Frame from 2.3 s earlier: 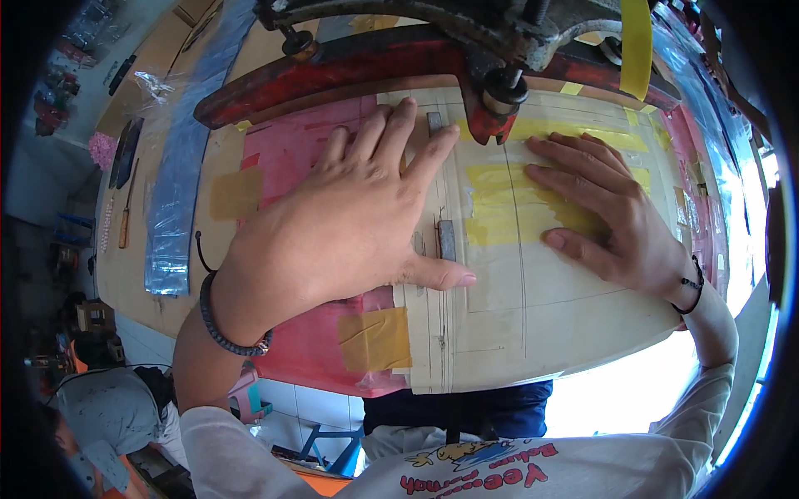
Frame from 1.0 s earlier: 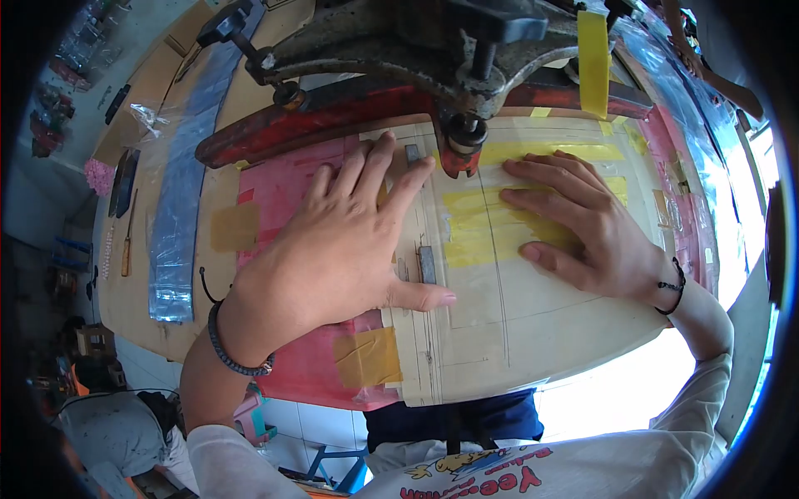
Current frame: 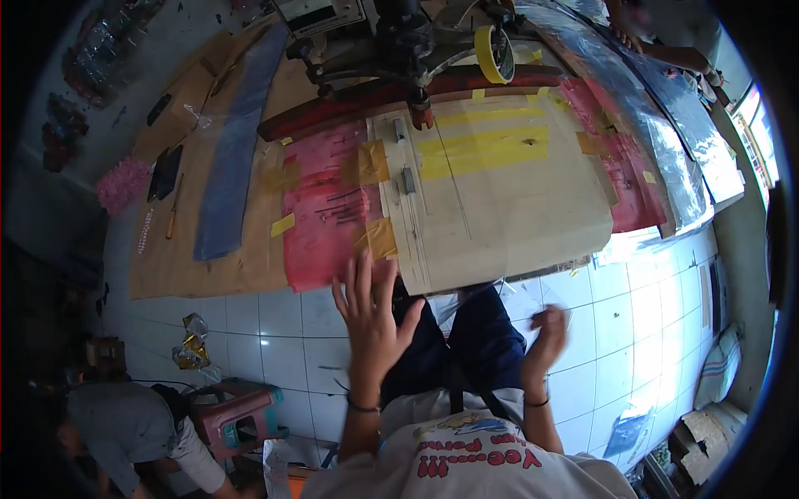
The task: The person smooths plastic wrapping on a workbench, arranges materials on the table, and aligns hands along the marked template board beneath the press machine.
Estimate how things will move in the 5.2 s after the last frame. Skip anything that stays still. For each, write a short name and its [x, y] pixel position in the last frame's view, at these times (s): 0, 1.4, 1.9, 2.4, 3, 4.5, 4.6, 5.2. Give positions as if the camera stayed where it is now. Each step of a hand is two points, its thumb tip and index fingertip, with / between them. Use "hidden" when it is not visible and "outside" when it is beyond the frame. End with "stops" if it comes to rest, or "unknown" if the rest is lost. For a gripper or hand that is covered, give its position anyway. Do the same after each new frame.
left hand: [417, 299]/[387, 258] [441, 340]/[445, 330] [445, 339]/[448, 330] [443, 339]/[449, 331] [435, 325]/[438, 317] outside outside [328, 330]/[377, 315]
right hand: [554, 315]/[538, 311] [448, 348]/[452, 342] [449, 348]/[454, 344] [448, 349]/[453, 345] [439, 336]/[447, 335] [430, 333]/[433, 333] [429, 333]/[433, 332] [493, 361]/[480, 358]

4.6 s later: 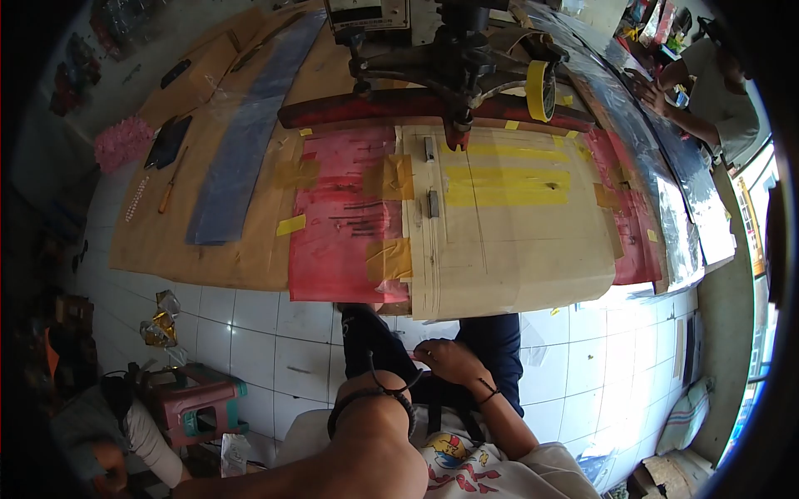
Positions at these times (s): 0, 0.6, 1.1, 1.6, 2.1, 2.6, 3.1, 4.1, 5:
right hand: [417, 355]/[419, 355] [497, 395]/[483, 391] [484, 200]/[467, 158] [496, 206]/[484, 178] [503, 186]/[501, 155] [506, 201]/[502, 186] [505, 192]/[505, 175] [517, 200]/[518, 193] [509, 196]/[509, 187]

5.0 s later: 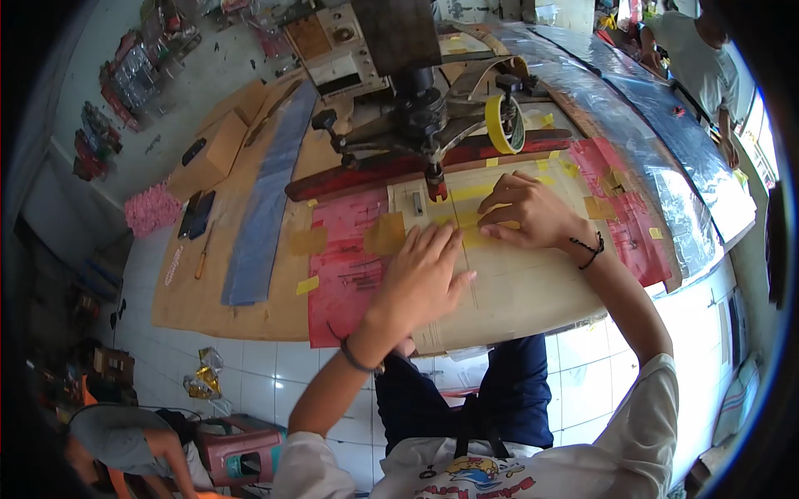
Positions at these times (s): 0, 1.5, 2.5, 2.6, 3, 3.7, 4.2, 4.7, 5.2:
left hand: [468, 273]/[454, 231] [465, 318]/[457, 276] [450, 300]/[442, 276] [450, 302]/[439, 278] [442, 299]/[438, 278] [440, 302]/[434, 289] [430, 302]/[431, 292] [431, 302]/[432, 291] [441, 304]/[439, 292]
right hand: [489, 233]/[489, 225] [479, 269]/[456, 229] [478, 248]/[463, 228] [478, 249]/[464, 229] [479, 250]/[466, 234] [476, 240]/[463, 230] stops

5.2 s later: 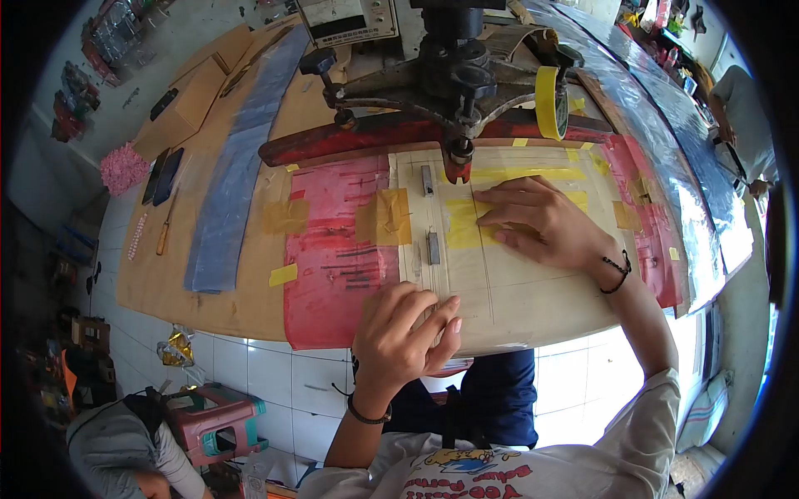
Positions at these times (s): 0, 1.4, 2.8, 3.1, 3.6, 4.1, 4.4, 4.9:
left hand: [453, 316]/[451, 301] [454, 321]/[453, 302] [456, 319]/[457, 300] [456, 318]/[454, 300] [457, 328]/[457, 309] [454, 322]/[456, 305] [448, 329]/[451, 314] [436, 355]/[446, 319]
right hand: [502, 237]/[490, 223] [499, 242]/[483, 222] [490, 225]/[483, 168] [484, 235]/[479, 172] [488, 236]/[479, 180] [488, 230]/[476, 175] [494, 228]/[481, 177] [503, 231]/[488, 188]

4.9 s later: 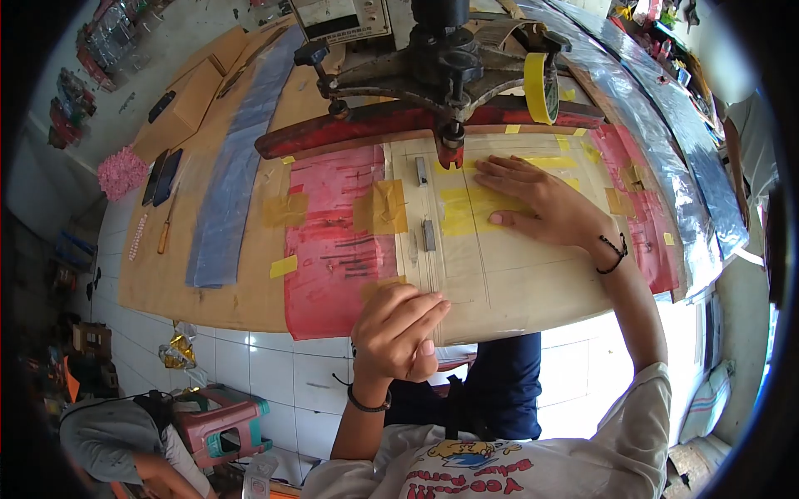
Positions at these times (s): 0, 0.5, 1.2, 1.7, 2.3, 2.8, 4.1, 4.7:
left hand: [434, 337]/[443, 304] [436, 331]/[441, 306] [434, 328]/[441, 307] [434, 328]/[441, 307] [443, 323]/[448, 296] stops
right hand: [497, 218]/[480, 176] [498, 221]/[481, 174] [503, 219]/[487, 183] [503, 218]/[491, 195] [504, 222]/[490, 193] [502, 221]/[487, 192] [503, 225]/[485, 187] [500, 226]/[483, 184]

